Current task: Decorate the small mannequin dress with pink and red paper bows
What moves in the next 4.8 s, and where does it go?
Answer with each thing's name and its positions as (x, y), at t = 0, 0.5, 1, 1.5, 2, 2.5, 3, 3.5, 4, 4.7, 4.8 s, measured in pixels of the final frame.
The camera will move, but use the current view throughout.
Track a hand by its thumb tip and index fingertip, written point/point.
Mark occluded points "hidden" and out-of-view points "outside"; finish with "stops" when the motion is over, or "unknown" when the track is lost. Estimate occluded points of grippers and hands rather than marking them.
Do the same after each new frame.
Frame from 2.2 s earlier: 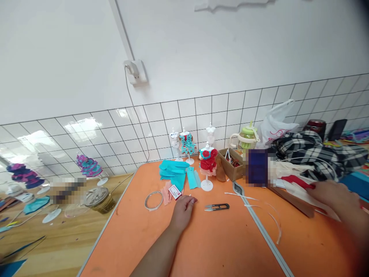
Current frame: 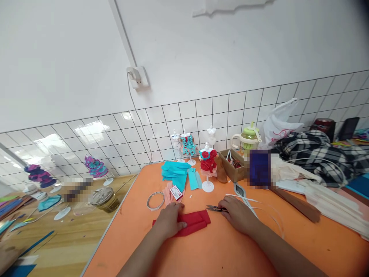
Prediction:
long red fabric strip: (187, 223) (181, 225) (186, 227) (191, 219) (193, 234) (194, 227) (191, 252) (194, 244) (178, 254) (180, 232) (181, 233)
black thread snips: (217, 209) (221, 205) (215, 203) (221, 206) (213, 216) (222, 207) (206, 216) (214, 209) (212, 211) (201, 224) (201, 223)
left hand: (183, 225)/(184, 210) (186, 213)/(184, 218) (192, 230)/(190, 227) (183, 224)/(188, 217) (186, 226)/(188, 227) (172, 224)/(179, 219) (182, 216)/(188, 216) (192, 216)/(196, 201) (196, 241)/(198, 236) (193, 220)/(193, 220) (194, 219)/(194, 220)
right hand: (225, 212)/(220, 210) (226, 210)/(221, 205) (207, 208)/(209, 210) (211, 208)/(209, 202) (208, 229)/(204, 211) (213, 209)/(215, 212) (196, 226)/(196, 220) (201, 218)/(200, 211) (199, 217)/(203, 215) (202, 219)/(203, 238) (202, 219)/(204, 236)

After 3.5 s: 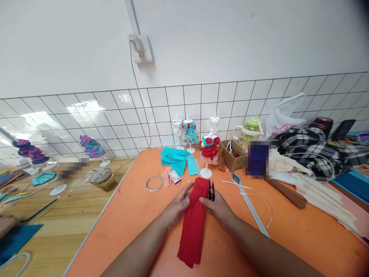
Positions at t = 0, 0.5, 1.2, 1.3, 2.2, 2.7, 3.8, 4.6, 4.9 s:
long red fabric strip: (195, 219) (178, 228) (179, 212) (180, 213) (181, 214) (183, 213) (184, 211) (185, 214) (185, 209)
black thread snips: (212, 192) (209, 194) (198, 205) stops
left hand: (192, 196)/(195, 184) (194, 218)/(195, 215) (192, 201)/(191, 201) (192, 200)/(191, 201) (195, 200)/(194, 205) (193, 204)/(194, 205) (194, 201)/(193, 206) (196, 202)/(197, 208) (192, 199)/(193, 204)
right hand: (200, 198)/(198, 193) (198, 198)/(201, 197) (200, 200)/(199, 217) (200, 200)/(200, 215) (198, 201)/(198, 213) (198, 202)/(201, 214) stops

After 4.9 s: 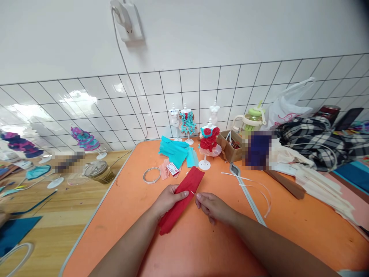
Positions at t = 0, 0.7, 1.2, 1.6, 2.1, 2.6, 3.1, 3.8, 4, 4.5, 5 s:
left hand: (189, 192)/(191, 196) (189, 191)/(189, 191) (189, 189)/(187, 192) (194, 193)/(195, 195) (194, 196)/(197, 199) (194, 195)/(195, 201) (192, 195)/(192, 198) (194, 196)/(193, 199) (194, 195)/(194, 199) (195, 197)/(197, 200) (197, 198)/(199, 201)

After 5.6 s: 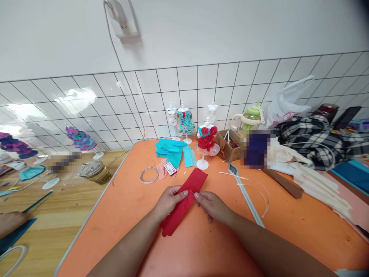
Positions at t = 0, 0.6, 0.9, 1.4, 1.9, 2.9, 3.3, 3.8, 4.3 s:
long red fabric strip: (184, 204) (184, 207) (185, 207) (182, 204) (184, 205) (186, 207) (188, 207) (185, 207) (186, 212)
left hand: (189, 192)/(192, 196) (191, 195)/(195, 200) (192, 195)/(196, 199) (188, 192)/(192, 198) (191, 194)/(197, 198) (190, 196)/(195, 199) (191, 193)/(196, 199) (190, 192)/(195, 201) (192, 197)/(197, 205)

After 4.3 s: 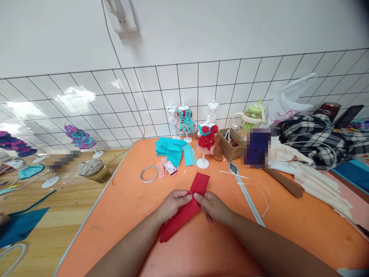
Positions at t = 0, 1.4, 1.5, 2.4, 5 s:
long red fabric strip: (186, 211) (179, 218) (178, 219) (178, 220) (279, 161)
black thread snips: (193, 195) (203, 204) (203, 205) (201, 201) (305, 157)
left hand: (192, 196)/(197, 204) (193, 192)/(200, 202) (193, 193)/(199, 204) (195, 197)/(200, 207) (184, 190)/(187, 196)
right hand: (195, 193)/(200, 206) (198, 190)/(198, 210) (197, 191)/(199, 210) (197, 192)/(199, 207) (293, 156)/(302, 149)

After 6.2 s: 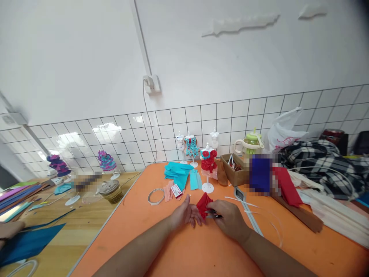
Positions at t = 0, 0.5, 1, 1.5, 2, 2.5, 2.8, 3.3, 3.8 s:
black thread snips: (214, 215) (212, 213) (207, 201) (216, 195) (216, 196) (210, 214) (203, 223) (202, 209) (200, 212)
small red fabric piece: (204, 205) (202, 207) (192, 202) (196, 201) (193, 210) (184, 204) (185, 205) (186, 203) (189, 206)
left hand: (187, 194)/(204, 218) (197, 202)/(198, 205) (193, 201)/(189, 195) (189, 207)/(189, 195) (186, 216)/(187, 211) (182, 203)/(184, 198) (186, 205)/(188, 198) (187, 206)/(189, 196) (189, 209)/(193, 196)
right hand: (215, 214)/(207, 211) (209, 213)/(207, 205) (201, 202)/(199, 199) (211, 194)/(209, 192) (212, 195)/(209, 194) (204, 205)/(202, 215) (199, 210)/(195, 223) (203, 205)/(200, 219) (200, 206)/(199, 219)

